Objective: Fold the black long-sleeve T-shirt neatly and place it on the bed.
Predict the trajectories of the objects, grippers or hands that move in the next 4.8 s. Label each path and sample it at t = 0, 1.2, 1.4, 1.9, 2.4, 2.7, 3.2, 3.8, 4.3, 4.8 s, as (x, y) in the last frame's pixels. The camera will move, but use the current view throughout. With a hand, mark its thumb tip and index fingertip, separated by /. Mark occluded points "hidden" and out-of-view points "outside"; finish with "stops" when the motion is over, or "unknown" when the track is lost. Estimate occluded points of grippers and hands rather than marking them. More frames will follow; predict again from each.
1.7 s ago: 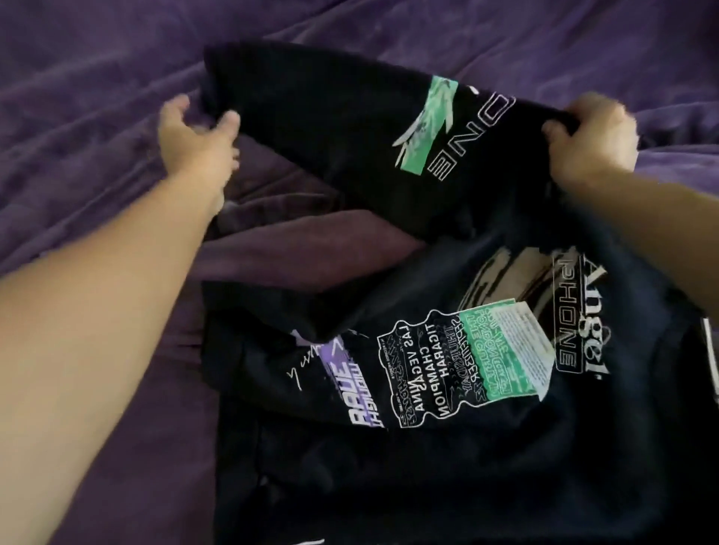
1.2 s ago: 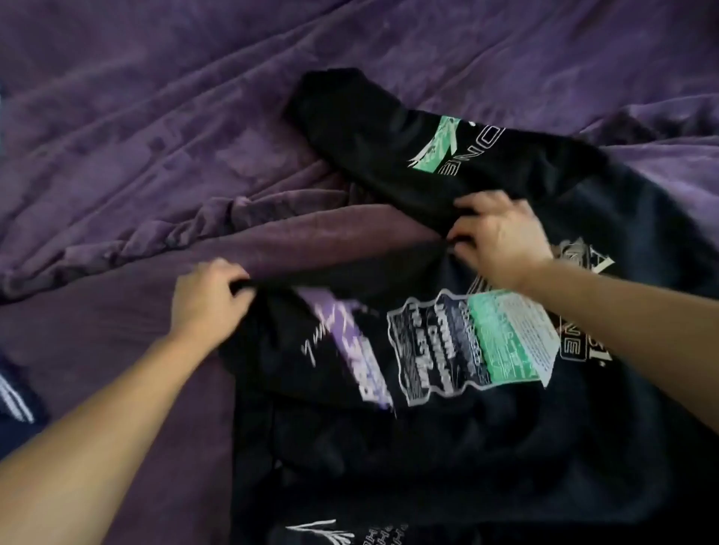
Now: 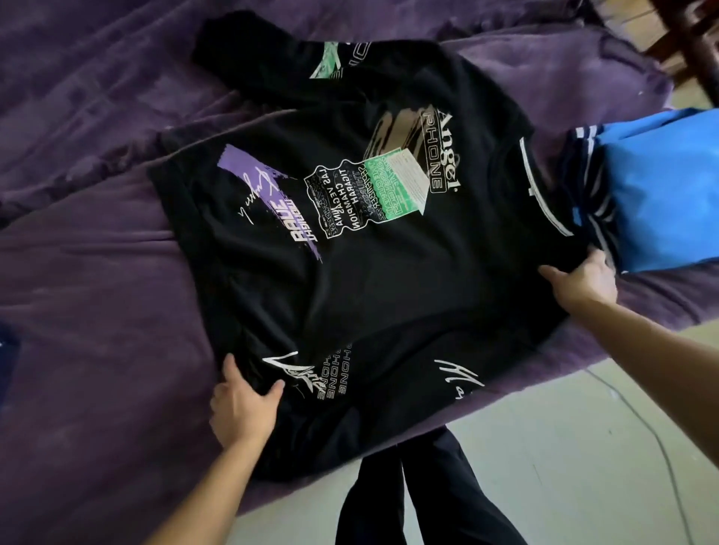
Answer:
black long-sleeve T-shirt: (376, 258) (366, 157) (364, 161) (362, 153) (350, 149) (342, 149) (347, 152) (337, 132) (348, 162) (355, 166)
left hand: (278, 384)/(229, 361) (151, 152)/(132, 161) (216, 174)/(200, 169) (335, 290)/(329, 290) (214, 152)/(196, 133) (256, 186)/(245, 169) (242, 67)/(252, 3) (216, 150)/(217, 143) (200, 227)/(210, 209) (241, 224)/(252, 193)
right hand: (541, 269)/(587, 254) (476, 34)/(475, 19) (443, 74)/(467, 49) (434, 93)/(434, 107) (453, 101)/(478, 90) (364, 66)/(365, 61) (337, 57)/(339, 55) (401, 73)/(386, 69) (397, 168)/(383, 138) (462, 131)/(493, 91)

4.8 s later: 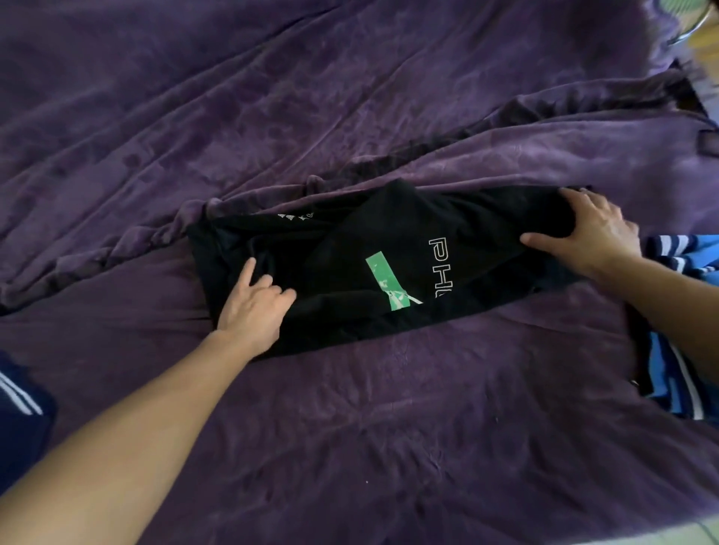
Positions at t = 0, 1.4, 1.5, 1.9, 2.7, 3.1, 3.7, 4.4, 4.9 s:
black long-sleeve T-shirt: (399, 264) (319, 273) (317, 274) (316, 267) (381, 258) (408, 279) outside outside outside
left hand: (275, 316)/(289, 282) (223, 309)/(200, 296) (238, 300)/(192, 296) (254, 269)/(235, 272) (352, 238)/(314, 214) (377, 244)/(373, 216) outside (697, 221)/(682, 173) (627, 398)/(598, 384)
right hand: (524, 237)/(564, 192) (344, 282)/(345, 258) (368, 277)/(357, 251) (355, 282)/(346, 244) (394, 259)/(424, 219) (430, 264)/(447, 231) outside outside (700, 317)/(692, 310)

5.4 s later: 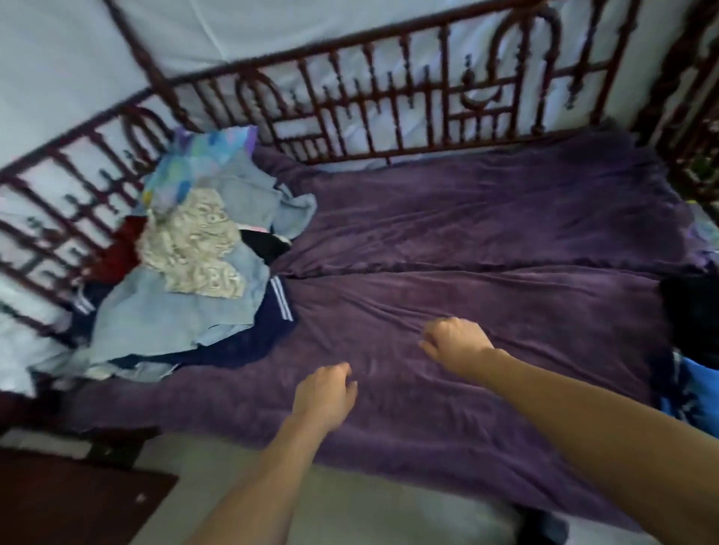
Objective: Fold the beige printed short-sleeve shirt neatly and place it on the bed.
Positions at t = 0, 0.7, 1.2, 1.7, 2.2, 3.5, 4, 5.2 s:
beige printed short-sleeve shirt: (191, 245) (191, 245) (191, 245) (191, 245) (190, 237) (177, 258) (170, 249) (115, 161)
left hand: (354, 377)/(348, 372) (58, 311)/(60, 304) (27, 310)/(34, 307) (111, 282)/(114, 285) (170, 272)/(178, 270) (188, 277)/(199, 272) (203, 260)/(198, 264) (67, 79)/(67, 86)
right hand: (419, 337)/(424, 336) (152, 256)/(159, 248) (138, 268)/(143, 261) (207, 275)/(212, 276) (221, 284)/(227, 281) (198, 340)/(191, 345) (229, 293)/(226, 287) (110, 131)/(121, 117)

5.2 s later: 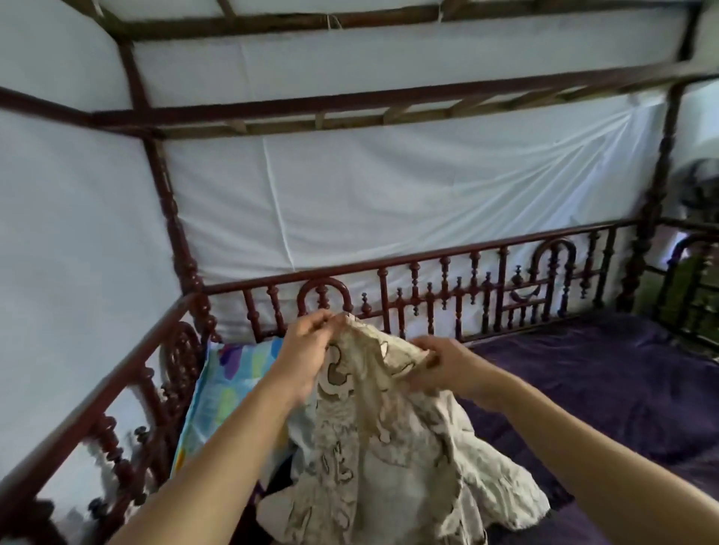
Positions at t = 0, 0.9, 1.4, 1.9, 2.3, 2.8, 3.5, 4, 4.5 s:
beige printed short-sleeve shirt: (388, 438) (339, 442) (461, 455) (612, 496) outside outside outside outside outside
left hand: (345, 317)/(351, 328) (237, 351)/(241, 352) (396, 398)/(389, 409) (517, 351)/(475, 332) (662, 328)/(634, 344) (718, 358)/outside outside outside outside
right hand: (404, 389)/(400, 361) (399, 357)/(397, 363) (461, 345)/(431, 343) (718, 415)/outside outside outside outside outside outside

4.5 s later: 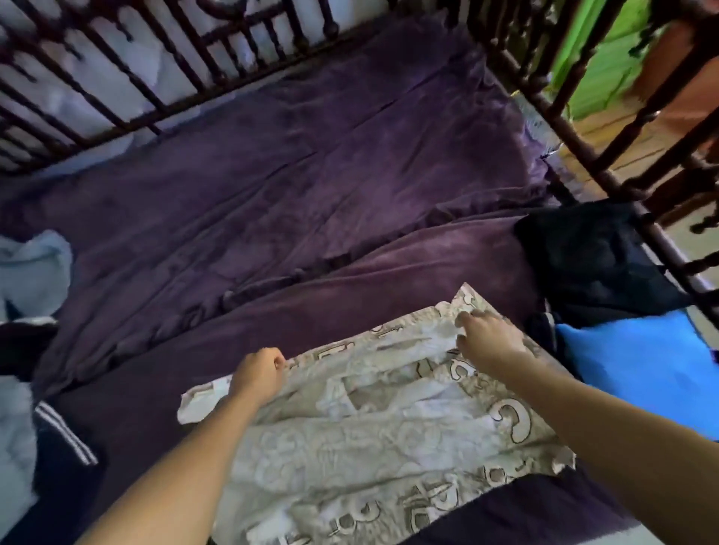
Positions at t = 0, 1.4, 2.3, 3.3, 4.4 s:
beige printed short-sleeve shirt: (382, 421) (338, 376) (354, 386) (344, 401) (360, 404)
left hand: (278, 365)/(284, 367) (220, 381)/(226, 367) (233, 327)/(232, 327) (236, 384)/(237, 383) outside/(336, 532)
right hand: (463, 333)/(459, 321) (473, 343)/(456, 317) (442, 262)/(454, 266) (376, 247)/(383, 257) (511, 426)/(511, 425)

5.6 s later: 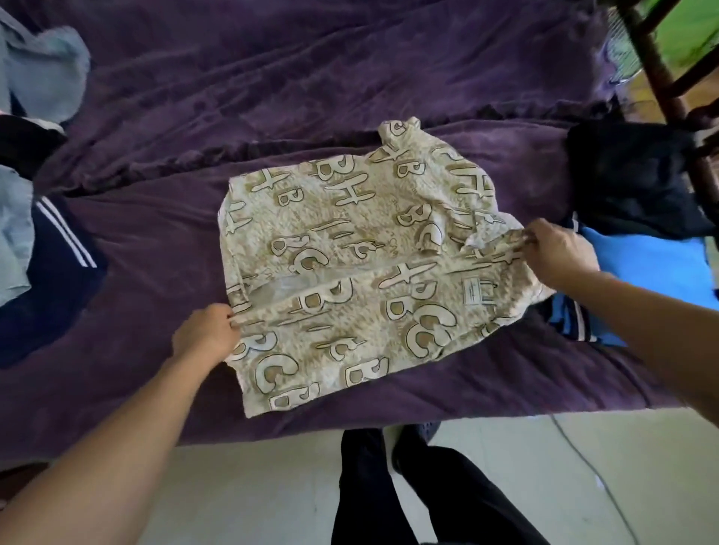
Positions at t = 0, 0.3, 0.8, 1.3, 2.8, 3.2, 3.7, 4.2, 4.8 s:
beige printed short-sleeve shirt: (371, 275) (361, 269) (358, 259) (366, 249) (364, 254) (365, 263) (368, 260) (366, 259) (366, 198)
left hand: (236, 326)/(236, 323) (253, 278)/(244, 262) (311, 310)/(306, 300) (328, 333)/(324, 330) (267, 369)/(275, 369) (324, 355)/(331, 335) (371, 363)/(359, 327) (292, 375)/(296, 355) (234, 221)/(231, 216)
right hand: (527, 243)/(528, 236) (496, 238)/(500, 219) (443, 269)/(448, 261) (471, 261)/(473, 270) (432, 309)/(453, 323) (436, 249)/(429, 257) (442, 295)/(451, 290) (453, 253)/(455, 266) (441, 57)/(435, 66)

